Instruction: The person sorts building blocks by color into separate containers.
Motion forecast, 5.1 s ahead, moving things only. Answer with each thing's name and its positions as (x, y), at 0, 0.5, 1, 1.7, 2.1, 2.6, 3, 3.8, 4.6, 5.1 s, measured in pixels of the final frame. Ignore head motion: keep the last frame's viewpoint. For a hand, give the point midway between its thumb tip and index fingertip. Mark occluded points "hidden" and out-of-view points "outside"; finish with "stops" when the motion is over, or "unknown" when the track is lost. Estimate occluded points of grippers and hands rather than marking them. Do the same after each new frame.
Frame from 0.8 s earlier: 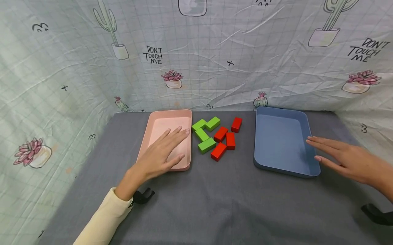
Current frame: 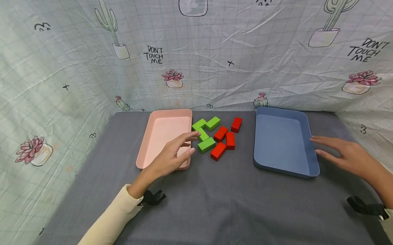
red block: (219, 151) (219, 151) (219, 151) (219, 151) (220, 150) (222, 151) (224, 155) (229, 161) (238, 167) (240, 158)
left hand: (197, 142) (206, 144) (211, 147) (215, 151) (218, 152) (219, 155) (221, 156) (228, 160) (238, 166) (240, 158)

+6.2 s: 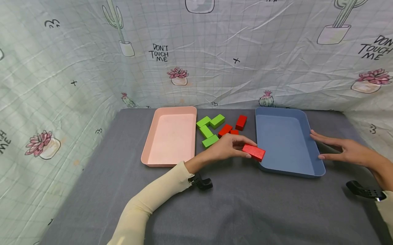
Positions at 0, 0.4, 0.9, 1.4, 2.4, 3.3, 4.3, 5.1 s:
red block: (254, 152) (256, 152) (258, 152) (260, 149) (267, 144) (275, 137) (286, 138) (292, 146)
left hand: (253, 152) (255, 151) (257, 151) (258, 149) (266, 143) (273, 136) (284, 136) (290, 144)

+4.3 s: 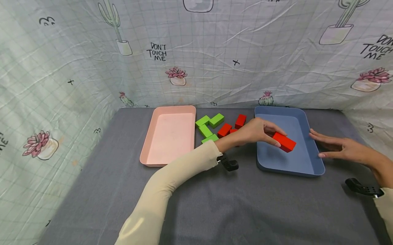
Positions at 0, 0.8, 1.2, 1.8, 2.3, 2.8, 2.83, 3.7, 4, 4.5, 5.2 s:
red block: (284, 142) (290, 151) (290, 149) (285, 144) (287, 144) (293, 144) (293, 144) (300, 150) (301, 151) (302, 153) (299, 159)
left hand: (282, 141) (289, 149) (290, 147) (285, 143) (287, 143) (293, 143) (293, 143) (298, 148) (300, 149) (301, 151) (298, 156)

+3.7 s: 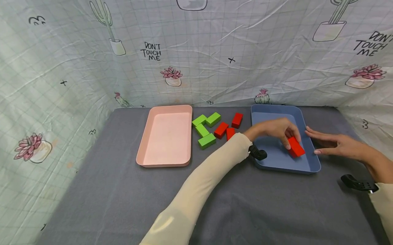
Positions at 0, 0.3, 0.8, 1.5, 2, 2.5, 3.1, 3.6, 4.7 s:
red block: (296, 147) (298, 148) (299, 150) (295, 156) stops
left hand: (295, 146) (296, 147) (298, 149) (294, 154) (296, 145) (281, 141) (261, 139) (248, 136) (232, 132)

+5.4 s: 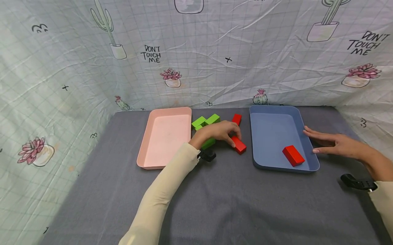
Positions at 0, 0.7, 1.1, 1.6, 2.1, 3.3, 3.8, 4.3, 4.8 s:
red block: (238, 144) (241, 145) (244, 145) (244, 142) (249, 139) (259, 142) (262, 143) (262, 145) (266, 145)
left hand: (236, 144) (239, 146) (240, 145) (241, 142) (246, 142) (253, 141) (256, 143) (257, 143) (261, 143)

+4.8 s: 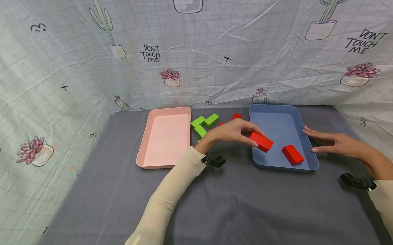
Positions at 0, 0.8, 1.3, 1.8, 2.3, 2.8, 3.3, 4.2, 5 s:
red block: (262, 142) (265, 139) (266, 136) (267, 136) (269, 135) (270, 136) (272, 133) (273, 133) (282, 130)
left hand: (260, 142) (265, 139) (265, 137) (266, 138) (268, 137) (270, 137) (270, 133) (273, 133) (281, 130)

